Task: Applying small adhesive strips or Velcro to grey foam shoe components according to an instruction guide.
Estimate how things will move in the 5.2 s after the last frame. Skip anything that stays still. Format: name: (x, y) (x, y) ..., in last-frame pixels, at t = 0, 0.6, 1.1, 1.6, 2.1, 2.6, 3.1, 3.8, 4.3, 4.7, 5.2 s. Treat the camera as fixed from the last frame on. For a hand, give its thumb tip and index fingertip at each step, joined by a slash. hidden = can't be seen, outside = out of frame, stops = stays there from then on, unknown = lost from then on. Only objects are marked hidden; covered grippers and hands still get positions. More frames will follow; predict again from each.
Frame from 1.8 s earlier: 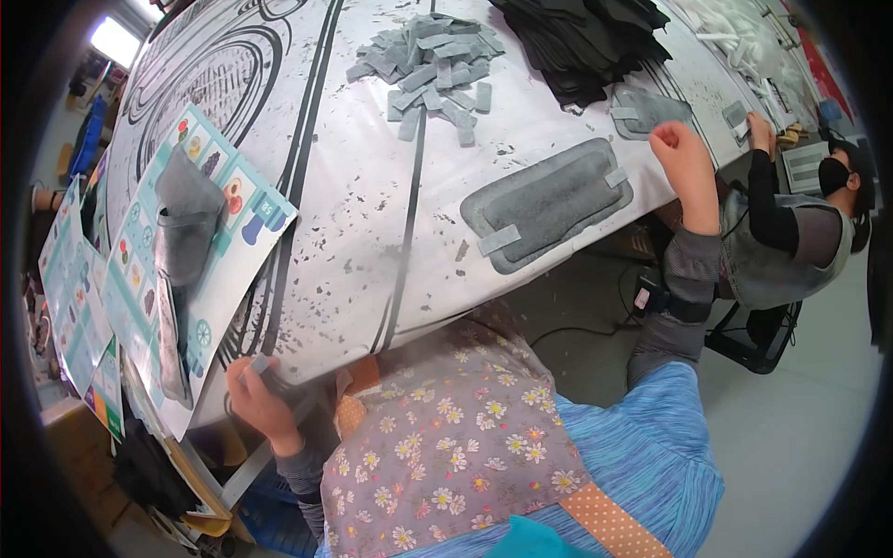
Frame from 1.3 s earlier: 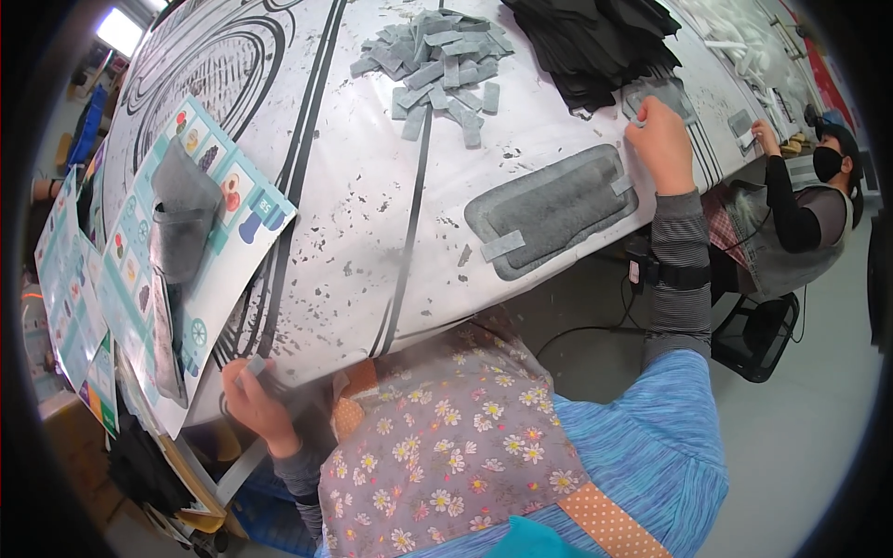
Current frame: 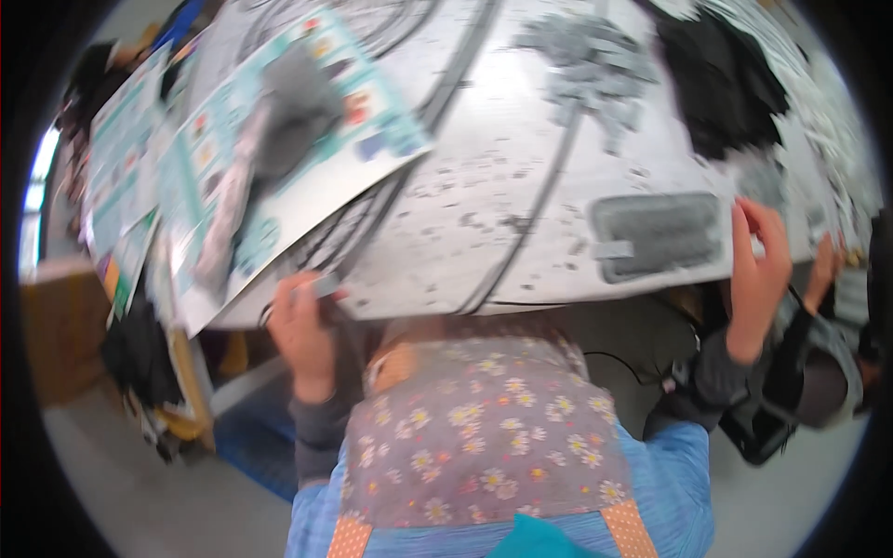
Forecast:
small grey adhesive strip: (326, 286) (396, 296) (444, 243) (479, 210) (352, 199) (290, 156) (298, 201) (284, 216) stops
left hand: (304, 284)/(321, 280) (393, 303)/(388, 293) (329, 238)/(329, 217) (394, 322)/(394, 297) (373, 363)/(368, 349) (362, 349)/(356, 328) (299, 289)/(268, 282) (309, 266)/(292, 257) (314, 267)/(301, 259) (316, 262)/(306, 255) (363, 346)/(345, 340)
right hand: (735, 216)/(737, 209) (415, 309)/(409, 295) (477, 248)/(472, 239) (516, 217)/(517, 199) (360, 188)/(354, 176) (263, 144)/(267, 124) (280, 183)/(282, 158) (287, 189)/(280, 173) (271, 179)/(264, 167) (383, 30)/(392, 18) (608, 89)/(596, 66)

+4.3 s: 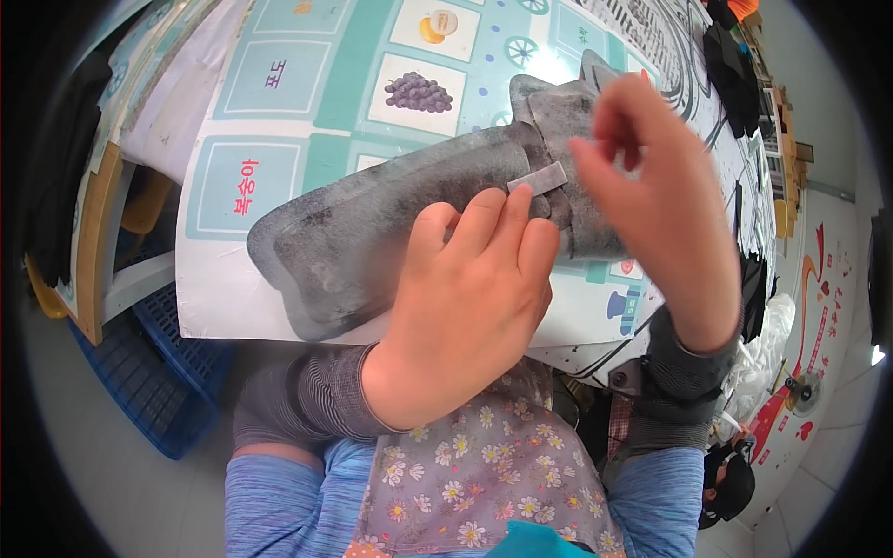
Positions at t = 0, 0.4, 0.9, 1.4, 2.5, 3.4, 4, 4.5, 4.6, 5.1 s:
small grey adhesive strip: hidden hidden hidden hidden (316, 261) (326, 254) (305, 252) (294, 254) stops
small grey adhesive strip: hidden hidden hidden hidden hidden hidden (663, 213) (679, 210) (683, 209) (722, 151)
left hand: (515, 262)/(523, 249) (527, 262)/(534, 250) (534, 388)/(562, 392) (388, 385)/(391, 396) (303, 296)/(292, 299) (323, 294)/(307, 284) (330, 299)/(322, 279) (308, 302)/(299, 294) (300, 297)/(290, 288) (237, 328)/(220, 319)
right hand: (595, 146)/(611, 133) (758, 226)/(764, 226) (690, 259)/(696, 241) (712, 237)/(717, 237) (342, 245)/(357, 226) (340, 243)/(348, 217) (720, 227)/(722, 225) (663, 211)/(669, 200) (664, 212)/(670, 205) (728, 147)/(728, 140)

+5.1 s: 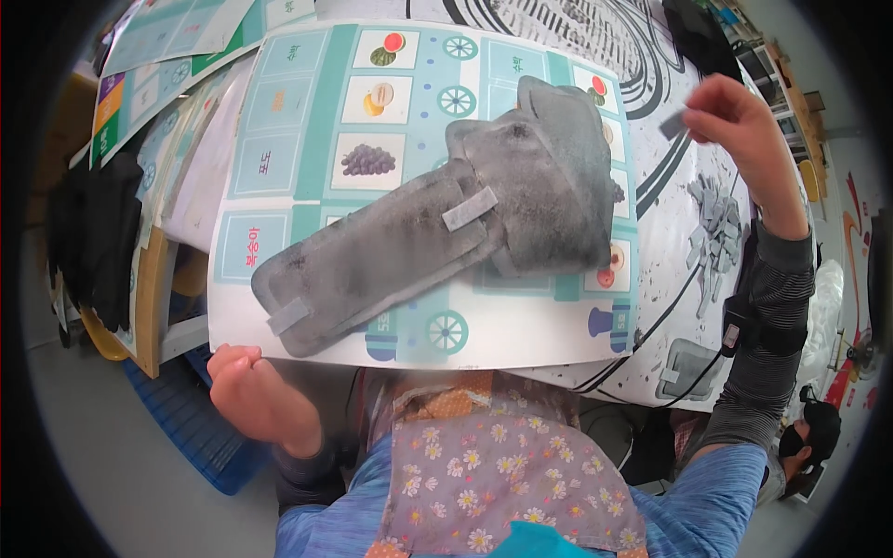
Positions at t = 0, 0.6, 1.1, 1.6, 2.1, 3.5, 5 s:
small grey adhesive strip: (470, 209) (470, 209) (470, 209) (470, 209) (470, 209) (470, 209) (494, 249)
small grey adhesive strip: (289, 315) (289, 315) (289, 315) (289, 315) (289, 315) (289, 315) (309, 338)
small grey adhesive strip: (675, 124) (512, 99) (515, 127) (510, 134) (511, 135) (503, 146) (503, 139)
long grey foam pad: (377, 257) (377, 257) (377, 257) (377, 257) (377, 257) (377, 257) (307, 328)
left hand: (253, 366)/(237, 359) (266, 356)/(255, 349) (276, 362)/(269, 361) (275, 364)/(266, 361) (270, 361)/(265, 359) (439, 163)/(446, 160) (417, 256)/(419, 241)
right hand: (687, 117)/(687, 110) (514, 82)/(509, 83) (516, 111)/(512, 110) (510, 118)/(511, 120) (509, 117)/(518, 109) (508, 135)/(510, 112) (501, 122)/(501, 110)

